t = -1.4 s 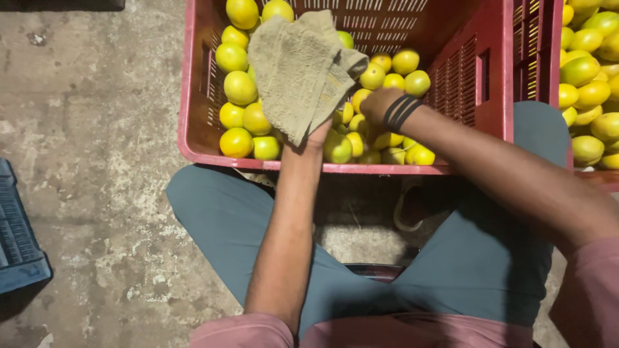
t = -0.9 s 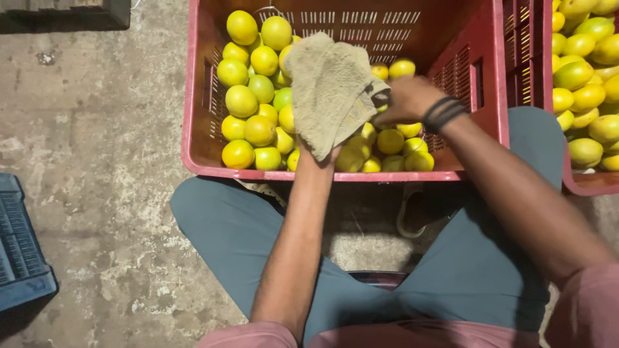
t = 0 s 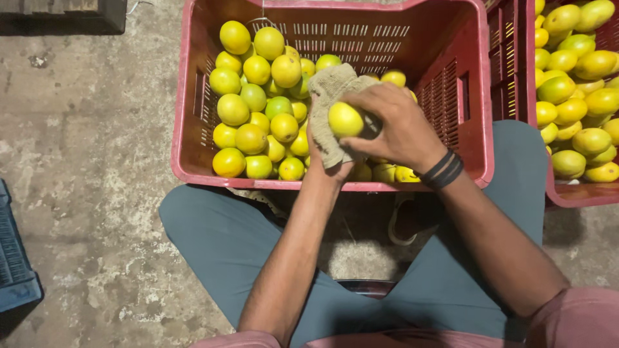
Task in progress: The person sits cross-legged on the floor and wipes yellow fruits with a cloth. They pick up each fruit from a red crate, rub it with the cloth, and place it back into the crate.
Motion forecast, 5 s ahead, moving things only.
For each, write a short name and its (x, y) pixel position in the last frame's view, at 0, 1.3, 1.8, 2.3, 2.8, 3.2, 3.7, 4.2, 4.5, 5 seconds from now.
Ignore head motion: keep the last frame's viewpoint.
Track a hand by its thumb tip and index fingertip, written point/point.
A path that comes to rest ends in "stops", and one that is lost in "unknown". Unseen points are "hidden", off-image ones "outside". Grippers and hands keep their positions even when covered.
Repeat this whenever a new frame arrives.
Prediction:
yellow citrus fruit: (345, 119) (355, 91) (358, 107) (347, 134) (345, 94) (350, 99) (337, 127) (332, 130) (350, 122) (359, 100)
left hand: (314, 95)/(345, 82) (322, 106)/(347, 94) (324, 100)/(349, 88) (321, 107)/(345, 97) (324, 107)/(349, 94) (319, 103)/(342, 88) (321, 98)/(344, 85) (319, 106)/(341, 94) (326, 101)/(348, 95) (325, 98)/(351, 82)
right hand: (347, 139)/(346, 100) (351, 111)/(358, 71) (363, 93)/(373, 77) (345, 147)/(349, 114) (345, 111)/(349, 71) (359, 88)/(359, 72) (332, 136)/(330, 105) (329, 151)/(317, 111) (345, 138)/(340, 94) (357, 116)/(362, 80)

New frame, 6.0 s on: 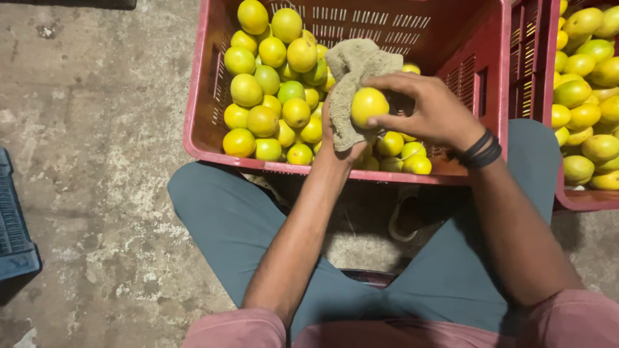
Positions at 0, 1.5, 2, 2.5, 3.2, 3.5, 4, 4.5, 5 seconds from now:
beige cloth: (354, 85) (350, 83) (347, 81) (313, 72) (336, 86) (356, 97) (354, 91) (341, 99) (345, 100)
yellow citrus fruit: (369, 107) (370, 96) (586, 20) hidden hidden hidden hidden hidden hidden
yellow-green citrus fruit: hidden hidden hidden hidden (400, 112) (409, 72) (363, 121) (356, 104) (364, 95)
left hand: (341, 83)/(364, 72) (337, 80)/(362, 62) (305, 83)/(337, 59) (285, 79)/(304, 55) (295, 79)/(335, 59) (328, 86)/(359, 73) (320, 81)/(354, 67) (329, 86)/(360, 74) (332, 78)/(363, 67)
right hand: (372, 121)/(368, 79) (372, 119)/(379, 75) (559, 36)/(583, 12) (383, 103)/(379, 83) (398, 134)/(392, 87) (412, 104)/(420, 50) (365, 131)/(362, 101) (358, 125)/(362, 83) (362, 122)/(366, 72)

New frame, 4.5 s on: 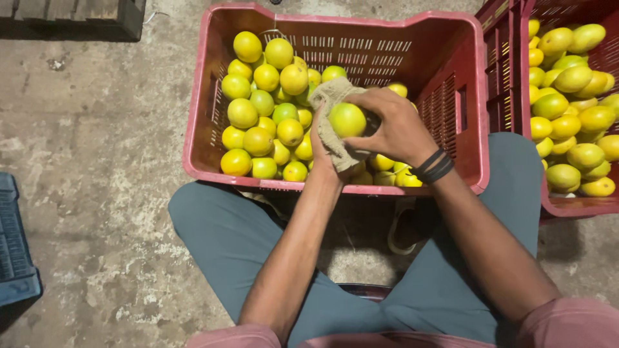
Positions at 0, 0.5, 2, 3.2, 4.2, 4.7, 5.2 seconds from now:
beige cloth: (335, 116) (338, 117) (339, 116) (345, 110) (350, 102) (350, 103) (347, 113)
yellow-green citrus fruit: (347, 120) (354, 111) (352, 94) (356, 111) (357, 132) (359, 129) (357, 120)
right hand: (349, 139)/(351, 101) (353, 136)/(355, 92) (351, 115)/(359, 80) (351, 127)/(353, 87) (360, 156)/(354, 109) (357, 154)/(350, 107) (365, 142)/(364, 95)

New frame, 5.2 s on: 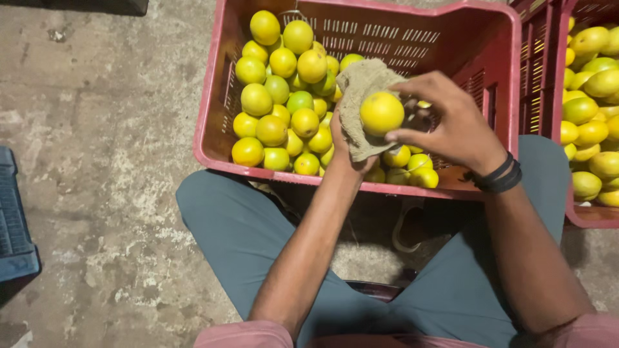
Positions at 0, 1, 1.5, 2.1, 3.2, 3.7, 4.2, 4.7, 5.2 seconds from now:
beige cloth: (366, 104) (357, 93) (223, 62) (308, 75) (356, 103) (359, 97) (361, 98) (356, 101) (370, 110)
yellow citrus fruit: hidden hidden hidden (387, 127) (375, 102) (367, 113) (372, 124) (368, 99) (381, 104)
left hand: (348, 88)/(375, 73) (322, 81)/(348, 62) (204, 72)/(222, 39) (268, 66)/(292, 40) (332, 90)/(364, 75) (335, 87)/(369, 77) (338, 90)/(364, 77) (334, 82)/(372, 75) (350, 85)/(379, 78)
right hand: (388, 137)/(391, 87) outside (334, 137)/(323, 106) (393, 147)/(378, 111) (385, 98)/(391, 80) (373, 99)/(384, 119) (364, 126)/(374, 108) (375, 118)/(378, 79) (394, 78)/(398, 68)

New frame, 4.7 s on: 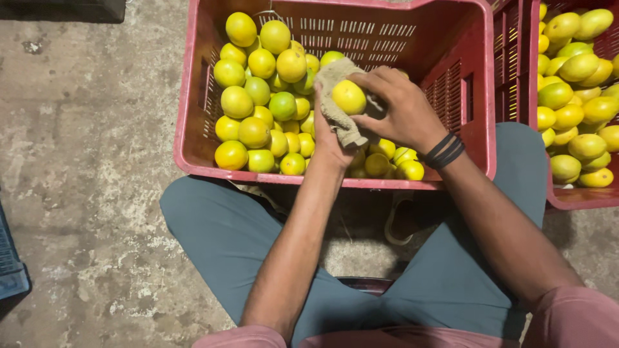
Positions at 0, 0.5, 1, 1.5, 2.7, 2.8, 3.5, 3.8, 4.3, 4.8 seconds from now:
beige cloth: (339, 101) (354, 109) (355, 104) (344, 104) (339, 88) (337, 90) (347, 96) (344, 92) (345, 89) (342, 101)
yellow citrus fruit: (348, 99) (363, 102) (360, 101) (357, 105) (355, 112) (357, 104) (373, 83) (362, 97) (359, 117) (349, 98)
left hand: (316, 83)/(353, 74) (331, 86)/(360, 77) (331, 86)/(362, 78) (326, 83)/(356, 74) (324, 80)/(352, 72) (325, 80)/(353, 71) (331, 83)/(363, 73) (332, 80)/(362, 72) (328, 83)/(356, 76) (328, 87)/(355, 76)
right hand: (357, 118)/(357, 79) (373, 77)/(376, 67) (369, 94)/(380, 67) (365, 104)/(368, 85) (356, 136)/(351, 92) (358, 125)/(355, 82) (357, 110)/(368, 58) (362, 118)/(362, 75) (359, 135)/(350, 99) (354, 118)/(346, 73)

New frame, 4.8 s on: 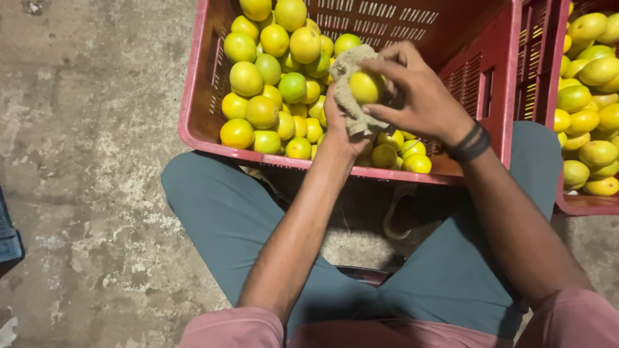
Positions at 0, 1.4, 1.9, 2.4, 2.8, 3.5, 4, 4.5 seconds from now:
beige cloth: (356, 91) (353, 83) (326, 75) (329, 75) (346, 83) (348, 89) stops
yellow citrus fruit: hidden hidden hidden (385, 138) (426, 47) (363, 95) (366, 112) (359, 101)
left hand: (342, 75)/(371, 66) (322, 78)/(348, 63) (290, 71)/(313, 54) (291, 72)/(319, 53) (308, 72)/(338, 53) (322, 83)/(354, 70) (325, 78)/(352, 64) (330, 87)/(353, 74)
right hand: (369, 109)/(366, 61) outside (380, 148)/(373, 121) (388, 150)/(394, 135) (416, 72)/(439, 27) (369, 104)/(377, 72) (370, 128)/(363, 93) (362, 125)/(362, 83)

